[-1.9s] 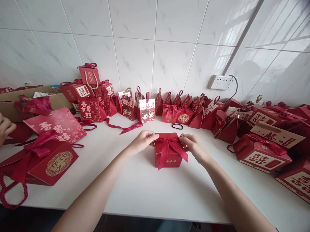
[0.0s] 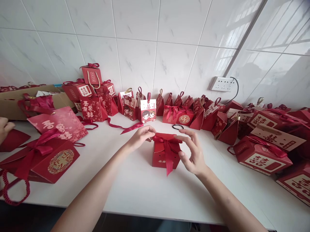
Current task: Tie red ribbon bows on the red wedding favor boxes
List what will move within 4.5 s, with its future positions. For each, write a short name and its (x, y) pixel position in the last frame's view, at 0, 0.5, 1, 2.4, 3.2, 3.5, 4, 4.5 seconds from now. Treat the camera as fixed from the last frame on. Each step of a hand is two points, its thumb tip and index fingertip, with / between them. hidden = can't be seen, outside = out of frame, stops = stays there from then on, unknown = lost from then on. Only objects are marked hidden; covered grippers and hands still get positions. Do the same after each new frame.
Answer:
red gift box with satin bow: (166, 151) (165, 152) (165, 152) (165, 152) (165, 152) (165, 152) (169, 138) (168, 140)
left hand: (155, 133)/(155, 136) (156, 140)/(157, 142) (160, 140)/(160, 139) (160, 138)/(150, 146) (159, 141)/(152, 144) (157, 136)/(148, 142) (157, 132)/(150, 138) (156, 132)/(150, 137)
right hand: (180, 153)/(173, 139) (165, 158)/(166, 136) (165, 157)/(165, 138) (165, 156)/(165, 138) (166, 159)/(166, 137) (170, 158)/(173, 129) (171, 152)/(181, 124) (171, 153)/(179, 125)

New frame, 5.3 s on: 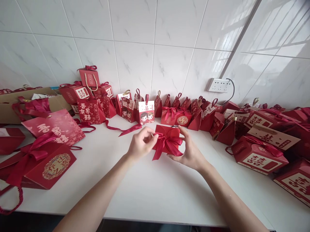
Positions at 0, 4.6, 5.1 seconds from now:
red gift box with satin bow: (167, 140) hidden outside

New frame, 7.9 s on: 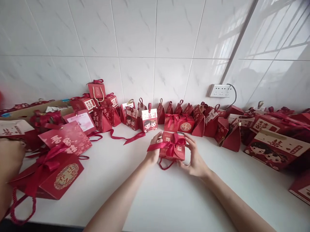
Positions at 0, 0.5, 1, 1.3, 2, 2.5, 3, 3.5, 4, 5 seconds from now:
red double-happiness box with cord handle and ribbon: (172, 146) (174, 147) (169, 160) (174, 153) (176, 152) (180, 163) (179, 158) stops
left hand: (162, 139)/(162, 133) (160, 137)/(161, 137) (158, 137)/(160, 141) (161, 137)/(161, 142) (166, 141)/(163, 140) (173, 150)/(170, 151) (169, 143)/(167, 145) (171, 142)/(163, 149) (174, 147)/(167, 152) (172, 141)/(168, 148)
right hand: (179, 159)/(184, 138) (178, 154)/(184, 134) (183, 167)/(182, 136) (185, 154)/(185, 135) (192, 141)/(185, 138) (187, 144)/(188, 146) (189, 144)/(191, 148) (188, 140)/(189, 150) (189, 140)/(188, 146) (191, 138)/(188, 146)

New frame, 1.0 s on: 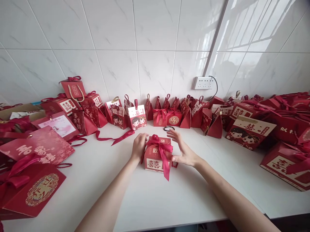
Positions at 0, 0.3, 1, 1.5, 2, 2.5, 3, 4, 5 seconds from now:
red double-happiness box with cord handle and ribbon: (158, 155) (163, 147) (164, 146) (169, 157) (168, 152) stops
left hand: (146, 134)/(149, 137) (149, 134)/(150, 138) (153, 137)/(151, 136) (161, 145)/(158, 147) (156, 139)/(155, 141) (158, 137)/(151, 146) (162, 142)/(155, 148) (159, 136)/(156, 144) (158, 137)/(155, 144)
right hand: (171, 160)/(169, 130) (172, 147)/(172, 129) (178, 134)/(173, 132) (173, 137)/(175, 139) (175, 137)/(178, 141) (174, 134)/(176, 143) (175, 133)/(175, 139) (177, 131)/(176, 139) (174, 137)/(181, 143)

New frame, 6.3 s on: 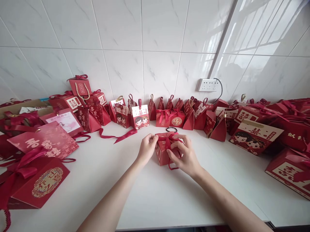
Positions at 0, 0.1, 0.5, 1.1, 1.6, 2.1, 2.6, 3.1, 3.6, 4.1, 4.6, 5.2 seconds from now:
left hand: (159, 136)/(156, 143) (159, 136)/(156, 143) (166, 142)/(161, 142) (166, 143)/(164, 143) (159, 137)/(161, 143) (158, 138)/(158, 145) (158, 136)/(157, 144) (158, 136)/(157, 142) (159, 138)/(158, 145) (159, 136)/(157, 145) (161, 144)/(158, 150) (160, 136)/(152, 145)
right hand: (169, 149)/(171, 150) (169, 150)/(168, 150) (176, 148)/(171, 146) (177, 139)/(175, 139) stops

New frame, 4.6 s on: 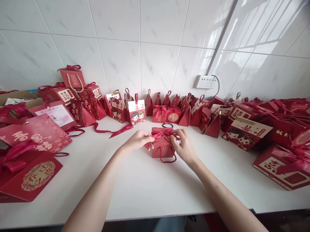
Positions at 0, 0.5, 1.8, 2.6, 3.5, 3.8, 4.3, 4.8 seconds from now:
red double-happiness box with cord handle and ribbon: (162, 144) (163, 144) (163, 144) (156, 140) (161, 143) (162, 141) (160, 145) (157, 144)
left hand: (156, 139)/(153, 145) (155, 131)/(147, 140) (154, 133)/(153, 139) (113, 115)/(112, 123) (147, 91)/(152, 97) (122, 87)/(123, 93) (161, 139)/(154, 134) (157, 147)/(153, 132)
right hand: (172, 135)/(170, 136) (172, 135)/(170, 135) (173, 132)/(173, 138) (200, 120)/(204, 121) (186, 88)/(186, 97) (179, 113)/(193, 124) (165, 136)/(162, 140) (166, 132)/(167, 138)

